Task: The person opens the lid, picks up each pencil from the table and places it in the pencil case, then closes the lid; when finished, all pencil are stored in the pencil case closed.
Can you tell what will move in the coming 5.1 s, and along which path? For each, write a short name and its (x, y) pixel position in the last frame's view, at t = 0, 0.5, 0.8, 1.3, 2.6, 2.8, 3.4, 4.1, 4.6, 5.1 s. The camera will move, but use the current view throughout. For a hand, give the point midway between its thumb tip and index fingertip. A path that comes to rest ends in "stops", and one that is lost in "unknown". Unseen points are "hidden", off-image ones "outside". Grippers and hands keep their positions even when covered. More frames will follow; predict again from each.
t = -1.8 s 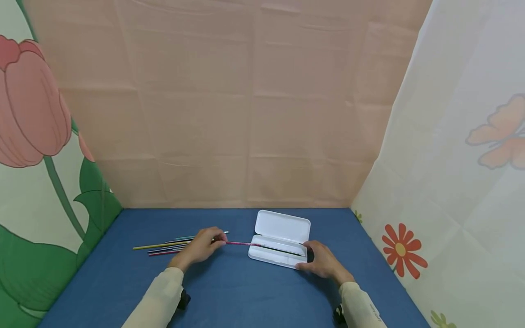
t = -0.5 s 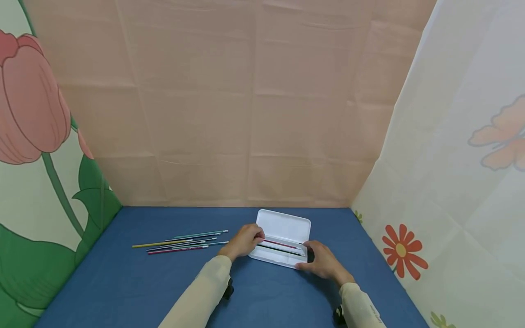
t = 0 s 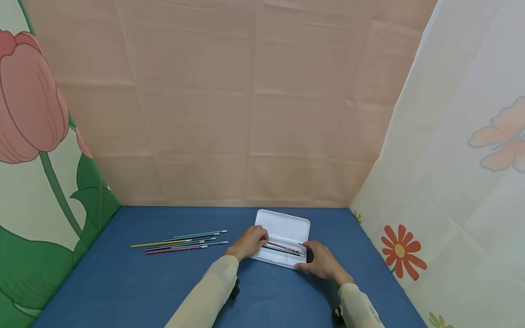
left hand: (263, 243) (264, 244) (264, 244) (264, 244) (231, 234) (218, 233) (182, 242) (164, 252) (162, 257) (162, 258)

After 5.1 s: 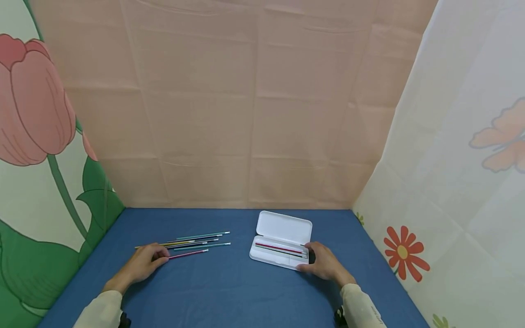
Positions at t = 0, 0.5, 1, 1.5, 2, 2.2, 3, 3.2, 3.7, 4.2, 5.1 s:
red pencil: (180, 255) (186, 252) (209, 243) (232, 242) (254, 239) (263, 242) (278, 244) stops
left hand: (166, 259) (173, 255) (194, 247) (218, 244) (238, 240) (247, 241) (262, 241) (264, 242) (269, 244) (270, 244) (268, 239)

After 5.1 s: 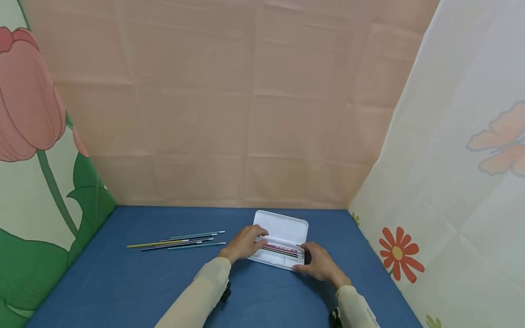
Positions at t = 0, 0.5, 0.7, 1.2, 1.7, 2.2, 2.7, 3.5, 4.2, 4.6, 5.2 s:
light blue pencil: (197, 246) (197, 246) (197, 246) (197, 246) (197, 246) (197, 246) (196, 253) (195, 255) (215, 245) (232, 239) (254, 240)
left hand: (264, 239) (247, 232) (236, 233) (204, 238) (187, 249) (182, 251) (179, 254) (178, 255) (196, 245) (212, 240) (236, 239)

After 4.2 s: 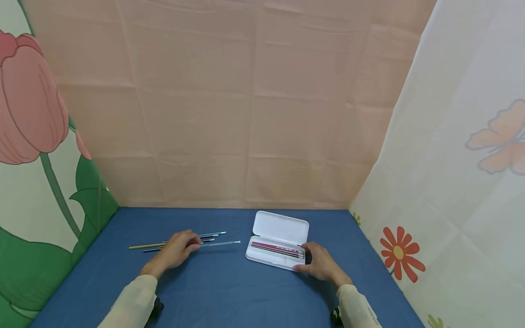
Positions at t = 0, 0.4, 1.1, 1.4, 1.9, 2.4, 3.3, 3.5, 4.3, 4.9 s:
light blue pencil: (215, 244) (232, 238) (254, 240) (260, 240) (266, 240) (272, 241) (279, 244) stops
left hand: (197, 246) (213, 240) (236, 240) (242, 240) (248, 239) (254, 240) (263, 243) (264, 243) (260, 240) (236, 238)

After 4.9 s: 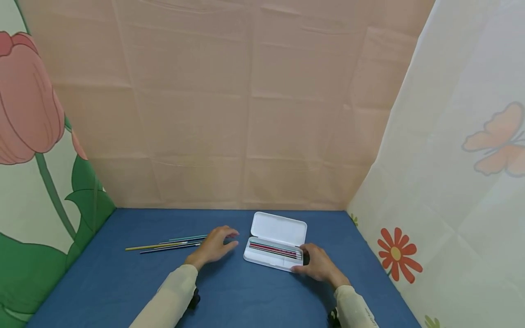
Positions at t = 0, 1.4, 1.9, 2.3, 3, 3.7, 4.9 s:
dark blue pencil: (170, 249) (170, 249) (170, 249) (173, 250) (172, 252) (184, 247) (241, 240)
left hand: (234, 239) (173, 250) (164, 253) (163, 253) (160, 254) (173, 250) (227, 241)

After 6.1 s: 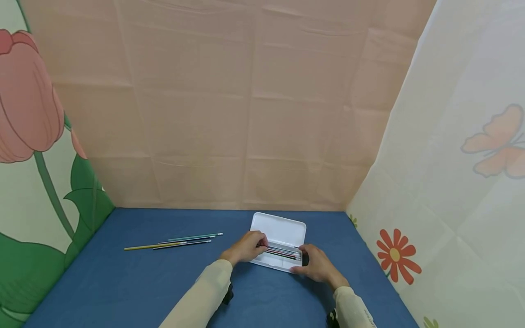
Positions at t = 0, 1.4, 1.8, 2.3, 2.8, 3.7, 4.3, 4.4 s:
left hand: (263, 249) (266, 252) (263, 250) (241, 243) (212, 242) (172, 246) stops

